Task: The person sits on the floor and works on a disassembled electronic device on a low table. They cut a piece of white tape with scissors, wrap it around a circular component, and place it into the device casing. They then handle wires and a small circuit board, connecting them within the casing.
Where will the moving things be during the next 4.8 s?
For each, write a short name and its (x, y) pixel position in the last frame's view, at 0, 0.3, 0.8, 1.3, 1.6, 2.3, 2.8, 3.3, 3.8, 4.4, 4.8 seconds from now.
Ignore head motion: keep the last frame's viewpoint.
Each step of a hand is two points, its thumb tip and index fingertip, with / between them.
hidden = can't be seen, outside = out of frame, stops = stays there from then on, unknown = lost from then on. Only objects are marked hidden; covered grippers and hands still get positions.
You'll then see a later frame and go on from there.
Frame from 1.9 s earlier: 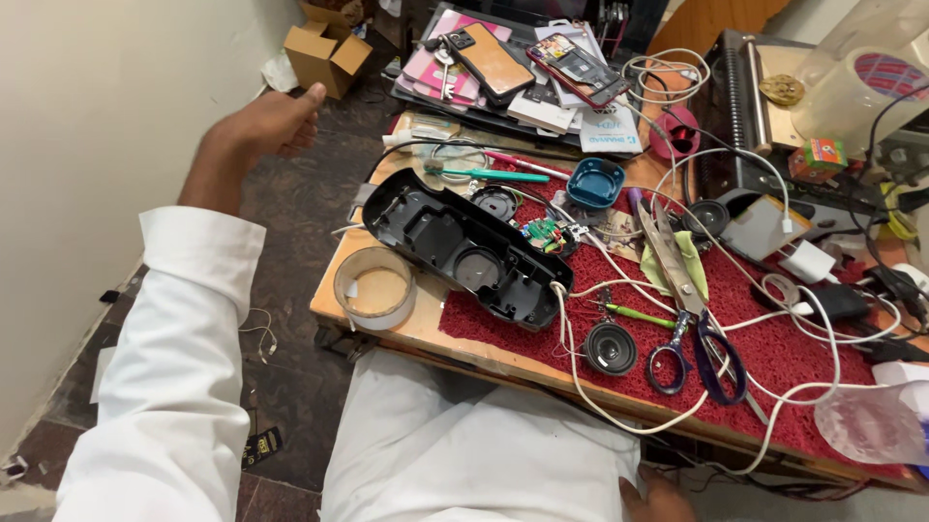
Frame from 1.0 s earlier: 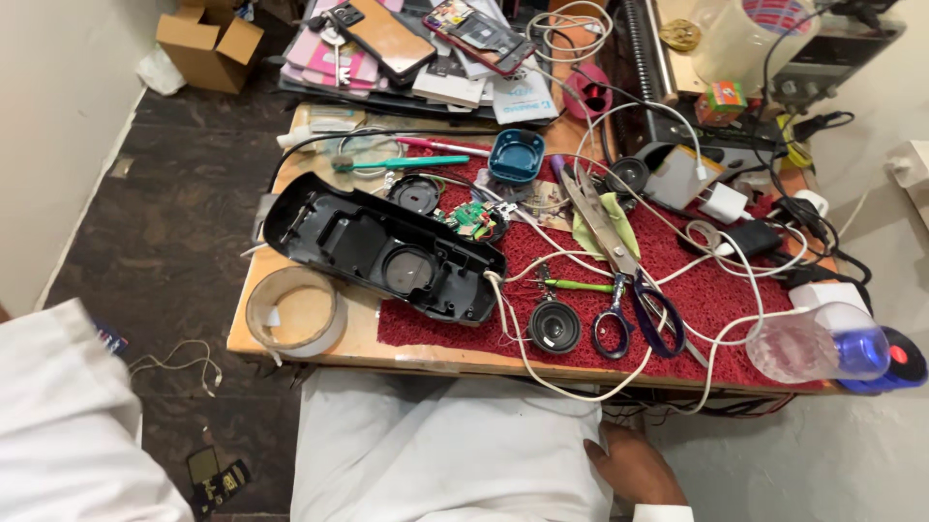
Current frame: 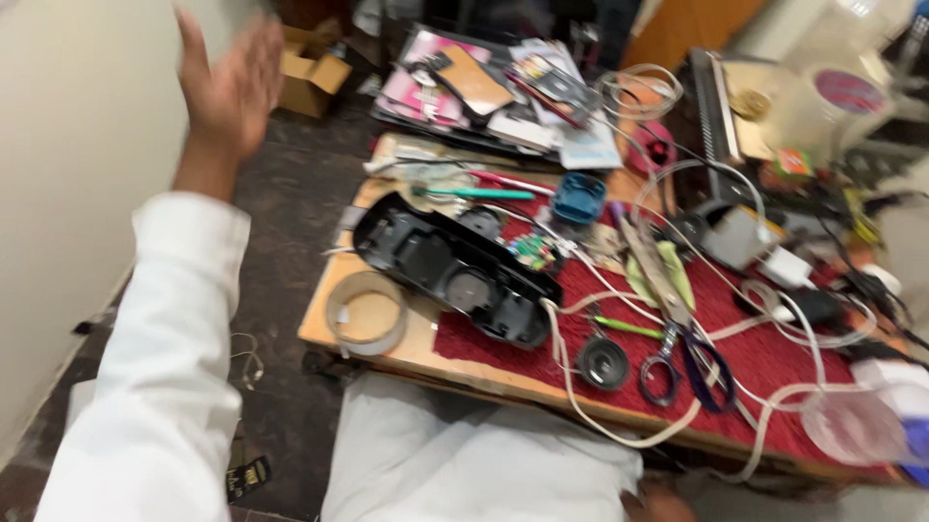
roll of white tape: (366, 312) (366, 312) (366, 312) (366, 312) (366, 312) (366, 312) (367, 300) (367, 298) (365, 283) (448, 337) (449, 340)
left hand: (196, 42)/(276, 58) (216, 35)/(280, 56) (354, 296)/(371, 240) (552, 423)/(550, 409) (559, 430)/(557, 418) (360, 347)/(338, 342) (336, 301)/(320, 292) (342, 285)/(326, 263) (320, 282)/(311, 257) (391, 318)/(387, 295) (397, 318)/(394, 299)
right hand: (613, 476)/(628, 464) (612, 467)/(628, 456) (626, 472)/(629, 456) (612, 377)/(622, 342) (590, 366)/(597, 344) (702, 366)/(708, 360) (710, 355)/(720, 343) (615, 390)/(619, 373) (424, 382)/(424, 350) (452, 320)/(444, 305) (445, 333)/(436, 313)

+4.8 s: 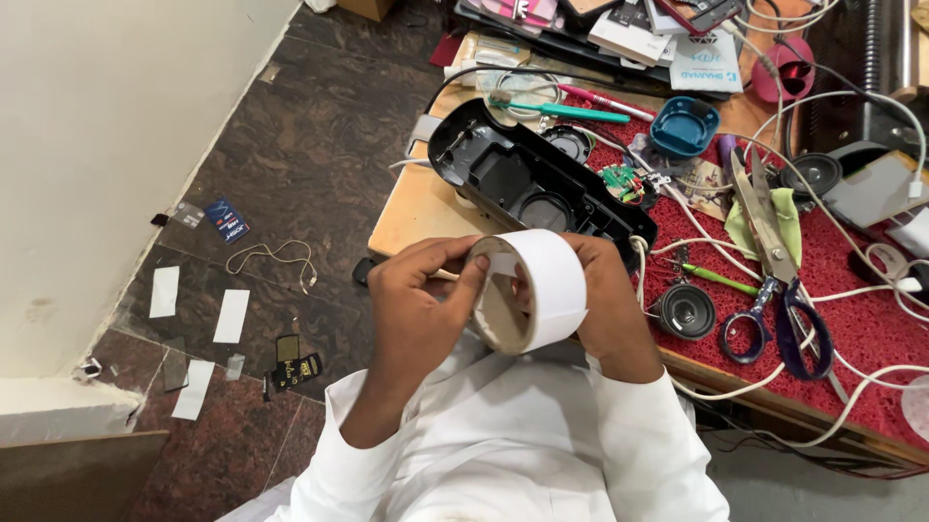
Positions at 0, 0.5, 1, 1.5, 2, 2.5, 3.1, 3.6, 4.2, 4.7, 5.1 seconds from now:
roll of white tape: (525, 290) (488, 291) (413, 230) (431, 210) stops
large scissors with dark blue handles: (780, 270) (780, 270) (780, 270) (780, 270) (780, 270) (784, 266) (791, 285) (821, 299) (826, 313) (838, 323) (849, 373)
piece of white tape: hidden hidden (591, 330) (605, 329) (617, 350) (657, 289) (696, 215) (707, 210) (823, 186) (839, 185) (849, 171)
left hand: (479, 259)/(477, 238) (458, 267)/(465, 259) (377, 221)/(377, 219) (414, 198)/(393, 193) (598, 350)/(595, 335) (624, 293)/(628, 287) (662, 225)/(665, 222) (675, 217)/(676, 216) (795, 191)/(789, 187) (821, 179)/(809, 180) (821, 175)/(821, 178)
right hand: (523, 282)/(515, 260) (498, 312)/(497, 281) (595, 339)/(613, 336) (639, 331)/(647, 328) (633, 361)/(645, 355) (748, 334)/(798, 299) (789, 318)/(777, 321) (880, 347)/(793, 344) (810, 383)/(781, 341) (803, 393)/(785, 346) (820, 442)/(798, 397)

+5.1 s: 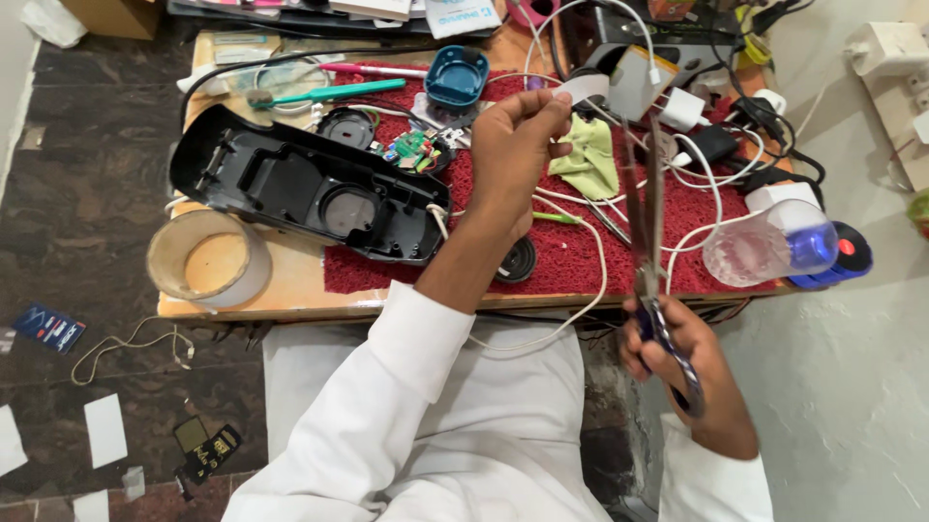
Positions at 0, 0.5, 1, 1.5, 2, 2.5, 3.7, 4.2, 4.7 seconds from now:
large scissors with dark blue handles: (647, 276) (559, 339) (463, 348) (479, 343) (612, 278) (610, 234) (622, 262) (624, 302) (595, 356)
piece of white tape: (584, 88) (456, 159) (298, 232) (341, 232) (446, 213) (479, 195) (566, 119) (520, 147) (455, 237)
left hand: (562, 100)/(567, 102) (421, 186)/(436, 179) (270, 268)/(287, 254) (318, 251)/(331, 242) (439, 216)/(446, 210) (484, 201)/(479, 190) (553, 119)/(601, 61) (516, 151)/(519, 145) (446, 244)/(442, 212)
right hand: (641, 350)/(625, 309) (587, 421)/(559, 358) (498, 436)/(483, 363) (499, 428)/(490, 354) (598, 346)/(600, 301) (625, 269)/(600, 260) (619, 324)/(619, 293) (621, 378)/(613, 324) (619, 446)/(609, 366)

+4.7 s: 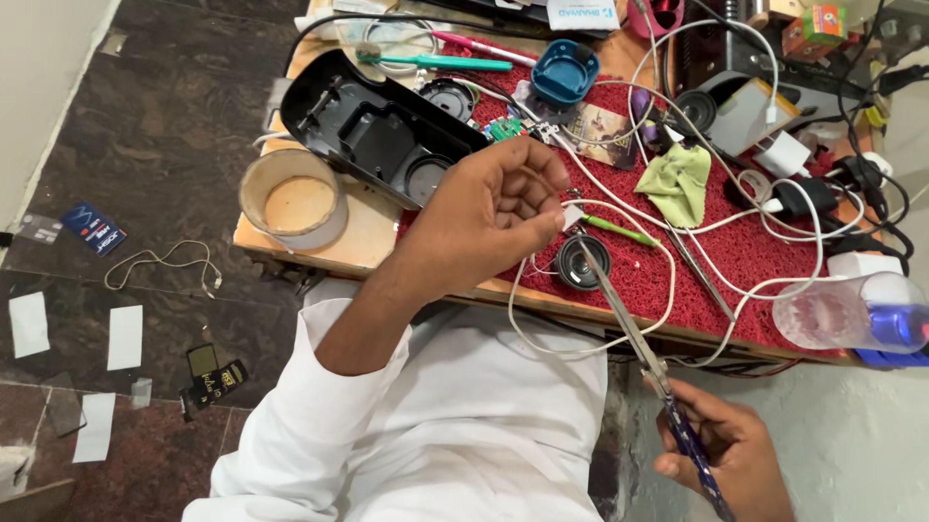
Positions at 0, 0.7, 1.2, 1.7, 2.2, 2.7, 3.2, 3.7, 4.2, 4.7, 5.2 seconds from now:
large scissors with dark blue handles: (653, 370) (654, 371) (652, 374) (693, 268) (659, 219) (655, 211) stops
piece of white tape: (572, 216) (584, 246) (581, 248) (551, 250) (548, 280) (570, 299) (580, 303) (585, 302) hidden hidden hidden
left hand: (561, 221)/(564, 188) (566, 251)/(567, 211) (571, 252)/(562, 221) (549, 251)/(556, 217) (538, 283)/(538, 242) (561, 300)/(543, 278) (572, 306)/(551, 295) (574, 309)/(562, 294) (581, 305)/(555, 243) (581, 299)/(560, 242) (582, 301)/(564, 247)
right hand: (656, 463)/(659, 384) (656, 466)/(665, 383) (651, 456)/(660, 383) (675, 331)/(711, 286) (680, 286)/(681, 229) (683, 260)/(680, 227) (591, 309)/(591, 291) (596, 303)/(596, 294) (588, 254)/(589, 239) (581, 249)/(587, 239) (578, 251)/(577, 235)

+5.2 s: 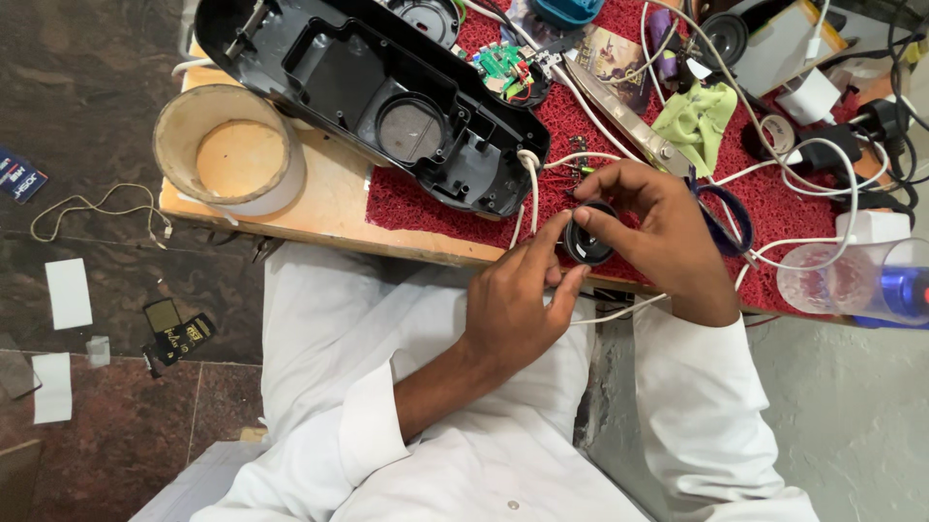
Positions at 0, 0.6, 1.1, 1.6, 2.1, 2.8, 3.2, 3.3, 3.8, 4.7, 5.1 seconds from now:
right hand: (580, 216)/(579, 197) (596, 203)/(593, 187) (587, 227)/(589, 208) (586, 239)/(585, 208) (589, 242)/(586, 214) (585, 228)/(591, 204) (617, 249)/(614, 221) (621, 278)/(622, 247) (587, 292)/(597, 252) (583, 272)/(603, 218) (575, 275)/(595, 218)

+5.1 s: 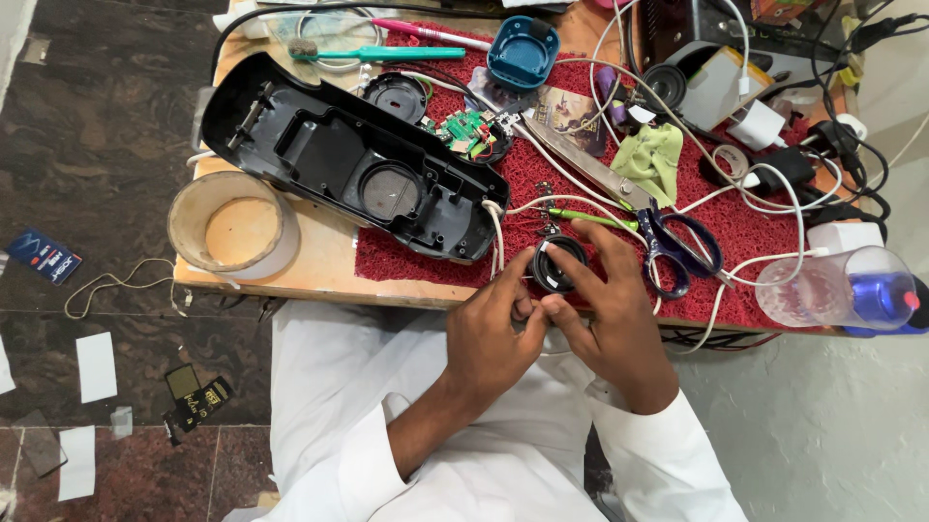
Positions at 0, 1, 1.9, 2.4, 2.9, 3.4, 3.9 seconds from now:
piece of white tape: (544, 246) (544, 246) (544, 246) (544, 246) (544, 246) (555, 252) (472, 140)
small round black speaker: (559, 264) (562, 269) (562, 269) (562, 269) (562, 269) (569, 276) (516, 155)
left hand: (551, 304)/(529, 248) (547, 313)/(531, 261) (530, 230)/(523, 140) (527, 213)/(506, 170) (422, 260)/(409, 219) (223, 318)/(202, 296) (212, 354)/(189, 331)
right hand: (541, 300)/(552, 248) (559, 310)/(587, 237) (612, 257)/(622, 249) (621, 252)/(637, 206) (563, 312)/(589, 224) (554, 312)/(581, 223) (487, 216)/(543, 119)

